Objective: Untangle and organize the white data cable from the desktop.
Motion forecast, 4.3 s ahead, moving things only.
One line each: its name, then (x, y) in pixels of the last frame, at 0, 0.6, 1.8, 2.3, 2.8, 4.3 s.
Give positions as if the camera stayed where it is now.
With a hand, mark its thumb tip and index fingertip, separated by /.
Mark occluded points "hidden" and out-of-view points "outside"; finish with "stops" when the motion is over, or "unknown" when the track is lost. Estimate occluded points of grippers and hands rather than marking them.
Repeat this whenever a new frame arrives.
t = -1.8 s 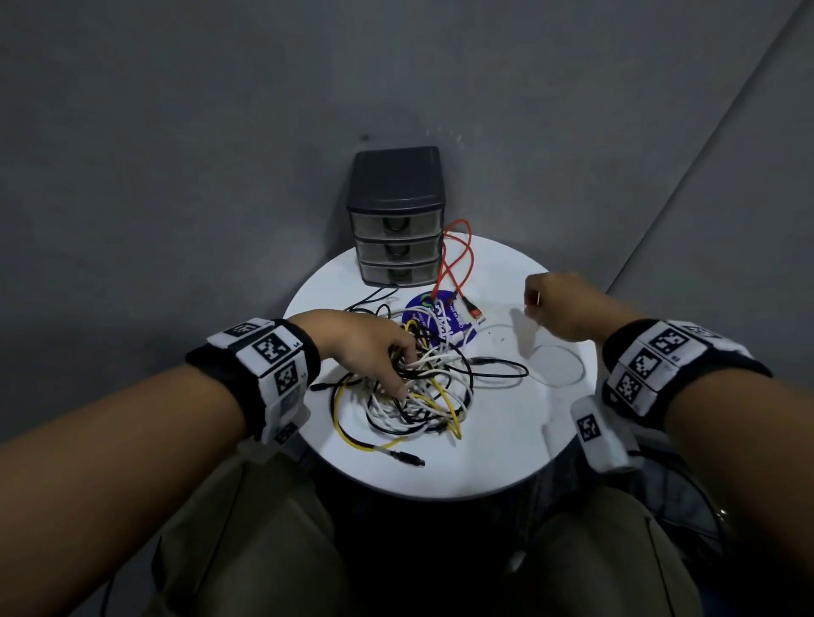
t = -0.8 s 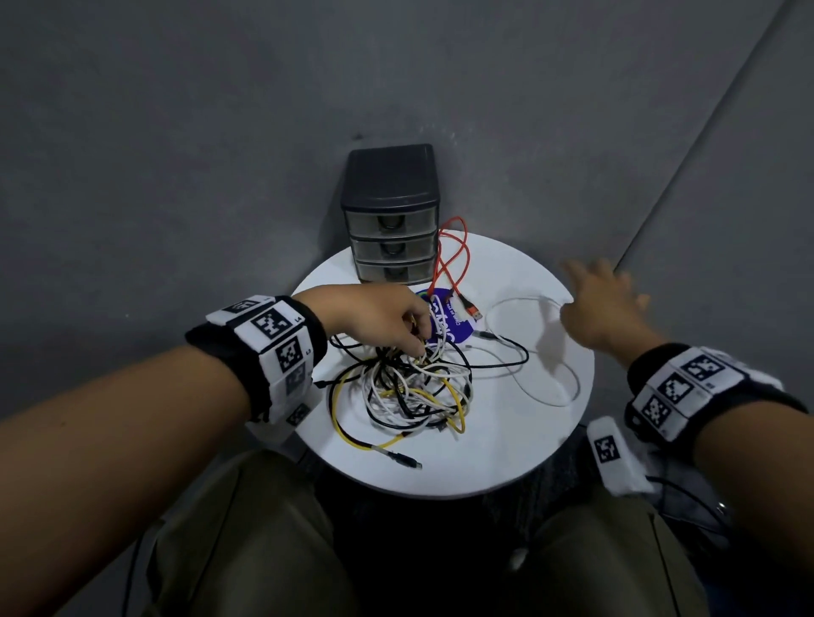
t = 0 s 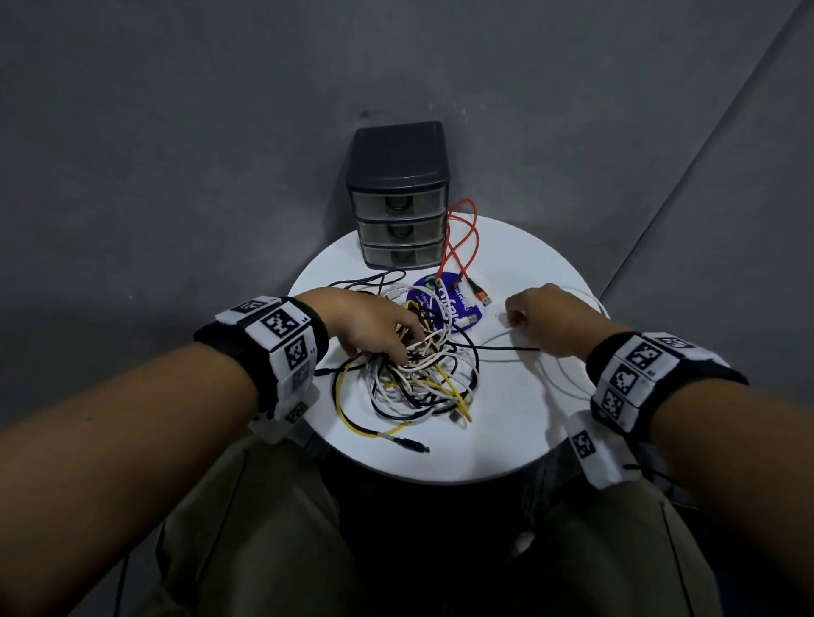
white data cable: (541, 350) (501, 323) (480, 145) (378, 95) (450, 57) (485, 217)
left hand: (409, 363)/(423, 344) (448, 318)/(414, 329) (472, 245)/(468, 287) (413, 80)/(455, 115) (463, 208)/(471, 237) (459, 205)/(449, 243)
right hand: (529, 326)/(518, 333) (492, 331)/(481, 336) (491, 55)/(477, 67) (430, 259)/(430, 288) (496, 108)/(473, 143) (519, 199)/(529, 255)

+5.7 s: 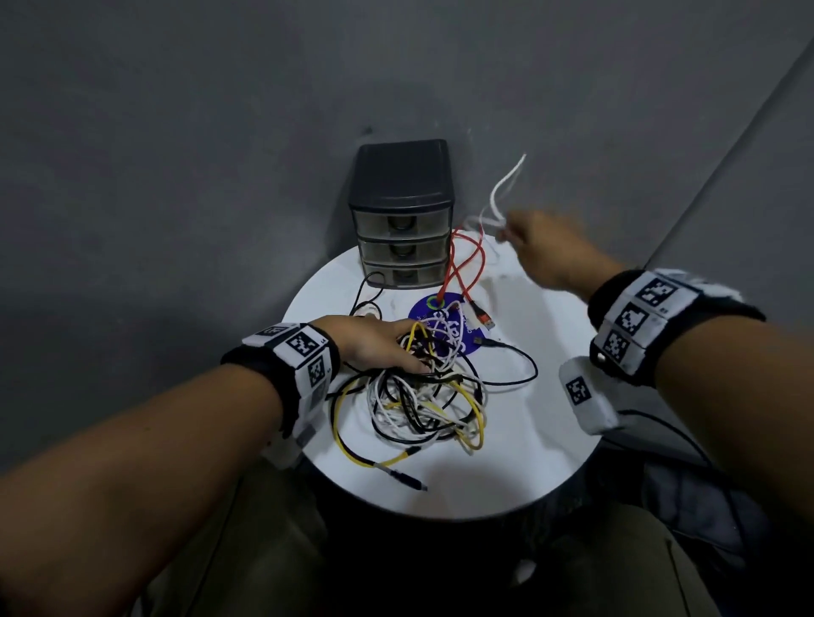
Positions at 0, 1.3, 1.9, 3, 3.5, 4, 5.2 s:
white data cable: (496, 216) (505, 304) stops
black cable: (511, 371) (476, 377) (481, 380) (495, 419) (505, 411) (500, 409) (467, 381)
left hand: (433, 368)/(427, 329) (401, 360)/(401, 336) (415, 389)/(391, 374) (418, 334)/(408, 334) (422, 336)/(416, 348) (432, 326)/(426, 336) (414, 318)/(424, 323)
right hand: (507, 225)/(504, 237) (495, 375)/(496, 385) (492, 375)/(492, 383) (490, 426)/(496, 427) (490, 413)/(489, 419) (480, 415)/(491, 417) (470, 396)/(477, 394)

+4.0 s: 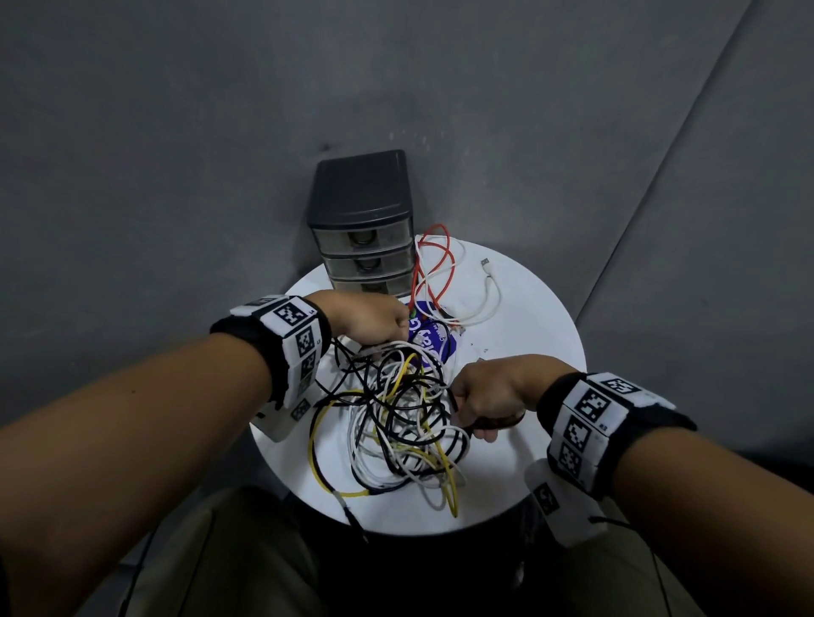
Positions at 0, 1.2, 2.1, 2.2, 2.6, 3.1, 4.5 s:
black cable: (468, 417) (435, 391) (387, 258) (396, 260) (394, 275) (413, 280) (449, 306)
tangled bundle of cables: (394, 420) (380, 414) (380, 424) (380, 427) (380, 430) (400, 410) (388, 423)
left hand: (400, 338)/(394, 349) (379, 332)/(389, 337) (367, 220)/(356, 211) (373, 225)/(369, 215) (415, 335)/(414, 331) (411, 334)/(398, 338) (349, 349)/(339, 356)
right hand: (455, 423)/(465, 425) (442, 406)/(448, 404) (407, 353)/(411, 352) (403, 329)/(410, 343) (416, 268)/(419, 293) (445, 248)/(430, 263) (422, 289)/(412, 280)

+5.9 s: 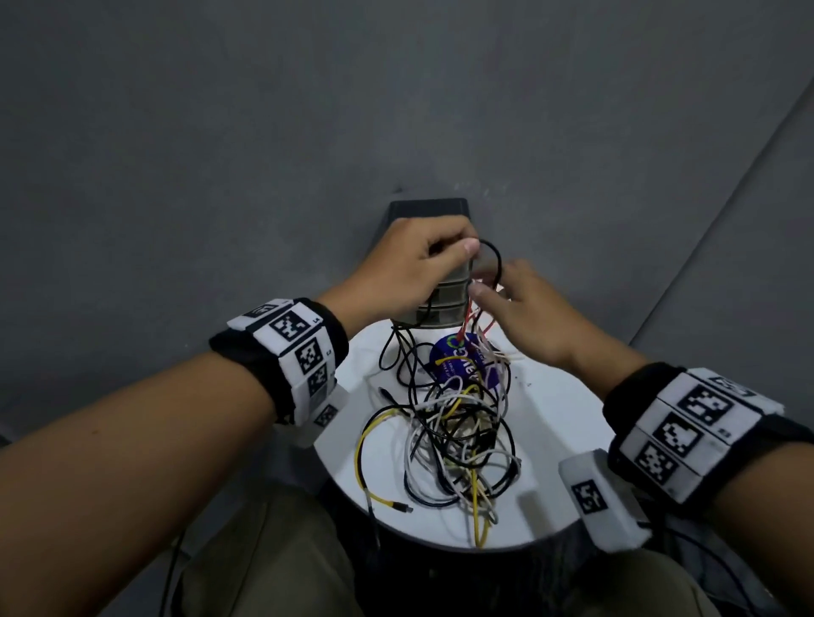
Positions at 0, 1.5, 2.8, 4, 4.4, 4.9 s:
black cable: (477, 248) (503, 223) (486, 297) (469, 330) (407, 287) (425, 256)
left hand: (471, 244)/(468, 259) (440, 350)/(439, 362) (421, 356)/(452, 334) (441, 339)/(459, 316) (378, 201)/(398, 184) (403, 165)/(429, 132)
right hand: (466, 288)/(466, 285) (529, 155)/(518, 184) (517, 344)/(488, 341) (479, 300)/(477, 316) (475, 399)/(505, 397) (422, 289)/(421, 299)

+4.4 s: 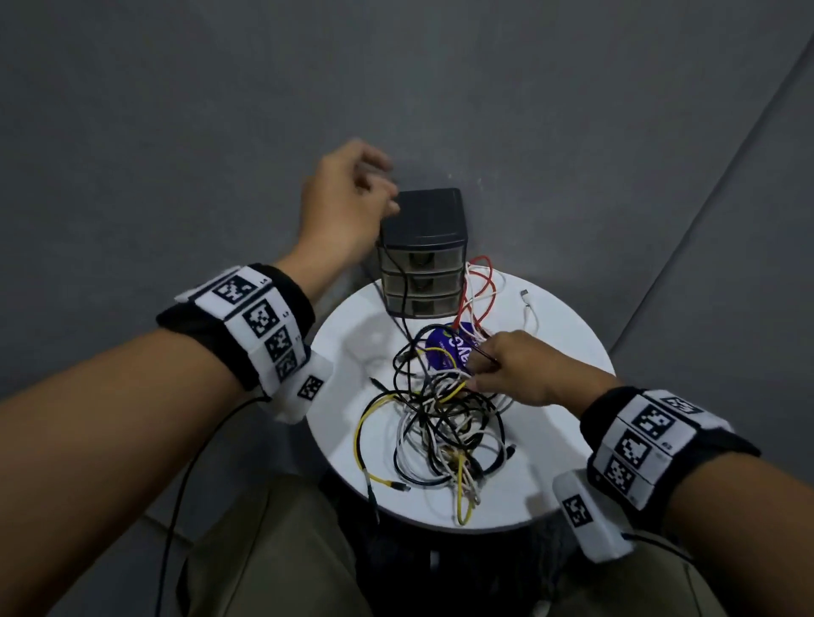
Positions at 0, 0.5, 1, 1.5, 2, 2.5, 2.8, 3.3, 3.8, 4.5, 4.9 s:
black cable: (397, 274) (412, 240) (409, 246) (467, 205) (377, 242) (347, 294) (328, 326) (313, 308) (325, 313) (549, 236) (505, 241)
left hand: (368, 190)/(387, 172) (390, 153)/(415, 119) (382, 176)/(409, 152) (431, 230)/(415, 255) (377, 232)/(342, 234) (312, 274)/(330, 267) (328, 314)/(346, 296) (446, 369)/(440, 363) (470, 454)/(480, 414) (458, 458)/(465, 421) (494, 394)/(481, 414)
right hand: (469, 384)/(497, 381) (412, 275)/(412, 286) (424, 288)/(441, 302) (533, 185)/(528, 200) (458, 291)/(462, 310) (418, 328)/(397, 309) (438, 363)/(434, 344) (515, 432)/(520, 450) (504, 469)/(504, 452) (654, 115)/(635, 129) (567, 139)/(557, 156)

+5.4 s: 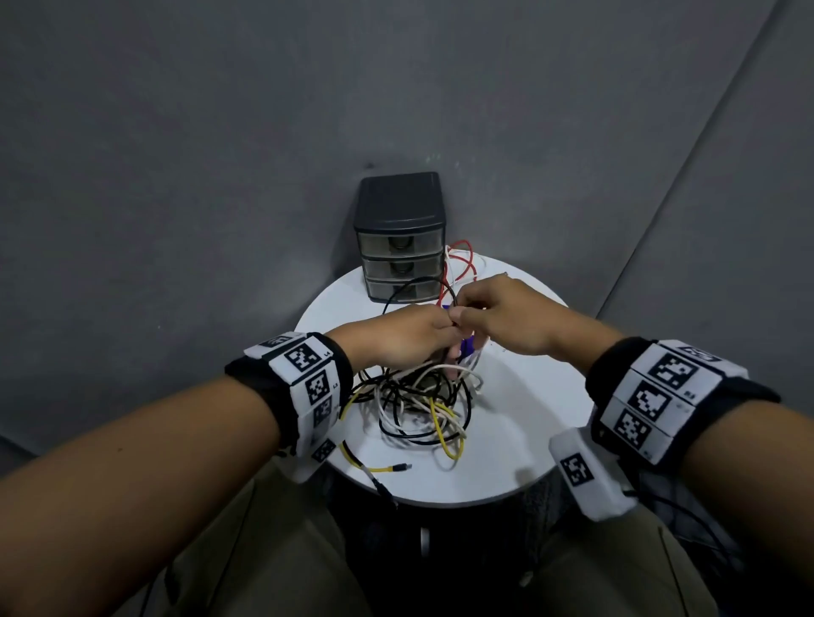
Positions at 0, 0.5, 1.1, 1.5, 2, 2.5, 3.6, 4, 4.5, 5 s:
black cable: (439, 285) (503, 192) (495, 213) (491, 237) (450, 266) (441, 260) (445, 269) (487, 213) (500, 204) (514, 227)
left hand: (460, 330)/(450, 360) (457, 362)/(430, 387) (458, 382)/(432, 405) (466, 332)/(447, 377) (450, 306)/(451, 314) (435, 276)/(453, 289) (435, 351)/(440, 344) (427, 386)/(431, 371) (435, 362)/(421, 328) (428, 364)/(423, 342)
right hand: (454, 312)/(466, 330) (535, 142)/(520, 161) (521, 172)/(503, 181) (514, 228)/(509, 234) (461, 281)/(467, 296) (485, 249)/(487, 255) (439, 277)/(435, 311) (480, 190)/(473, 221) (508, 207)/(498, 210) (517, 218)/(507, 204)

